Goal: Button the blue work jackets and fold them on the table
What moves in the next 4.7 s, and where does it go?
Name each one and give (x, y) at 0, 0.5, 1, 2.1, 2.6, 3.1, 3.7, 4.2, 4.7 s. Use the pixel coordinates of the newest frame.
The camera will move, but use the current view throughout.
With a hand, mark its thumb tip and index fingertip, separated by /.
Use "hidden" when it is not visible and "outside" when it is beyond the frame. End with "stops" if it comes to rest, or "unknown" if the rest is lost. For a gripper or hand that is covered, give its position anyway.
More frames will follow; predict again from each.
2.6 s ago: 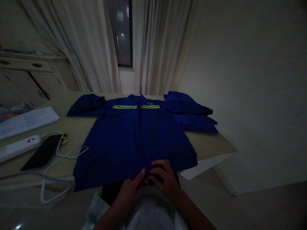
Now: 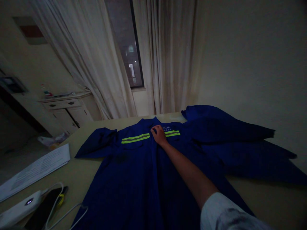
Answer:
blue work jacket with reflective stripes: (153, 176) (151, 181) (149, 182) (147, 186) (147, 187) (148, 189) (152, 164) (154, 162) (155, 163)
right hand: (153, 130)/(152, 129) (152, 130)/(153, 124) (147, 138)/(146, 133) (147, 138)/(146, 133) (148, 138)/(146, 133) (157, 130)/(154, 126) (157, 129)/(156, 128) (156, 130)/(155, 130) (155, 131)/(155, 130)

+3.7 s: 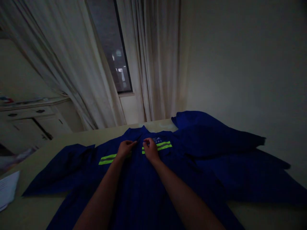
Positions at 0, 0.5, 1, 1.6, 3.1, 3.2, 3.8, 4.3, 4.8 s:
blue work jacket with reflective stripes: (139, 185) (142, 183) (143, 183) (142, 183) (141, 185) (141, 186) (140, 186) (145, 179) (141, 179)
left hand: (137, 143)/(134, 144) (135, 143)/(135, 143) (135, 144)/(135, 143) (135, 143)/(135, 143) (136, 143)/(136, 143) (136, 143)/(136, 143) (135, 145)/(135, 142) (133, 142)/(133, 140) (127, 141)/(117, 133)
right hand: (145, 140)/(144, 139) (143, 142)/(142, 141) (143, 143)/(142, 142) (143, 144)/(142, 142) (142, 144)/(141, 143) (141, 145)/(140, 144) (137, 152)/(135, 151) (147, 131)/(150, 127) (152, 138)/(147, 138)

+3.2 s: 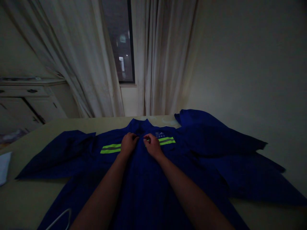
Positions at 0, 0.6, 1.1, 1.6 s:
blue work jacket with reflective stripes: (141, 180) (140, 180) (144, 173) (142, 173)
left hand: (137, 137)/(137, 137) (136, 138)/(137, 136) (135, 136)/(134, 134) (128, 134)/(119, 124)
right hand: (144, 140)/(143, 138) (139, 146)/(137, 145) (149, 126)/(153, 122) (156, 133)/(152, 133)

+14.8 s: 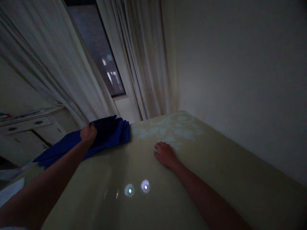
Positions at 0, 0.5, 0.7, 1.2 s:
blue work jacket with reflective stripes: (84, 139) (137, 162) (136, 160) (129, 178)
left hand: (95, 124)/(96, 128) (124, 145)/(125, 133) (105, 158)/(94, 152) (30, 195)/(56, 184)
right hand: (155, 152)/(155, 149) (174, 129)/(166, 135) (166, 141)/(166, 132) (211, 149)/(197, 146)

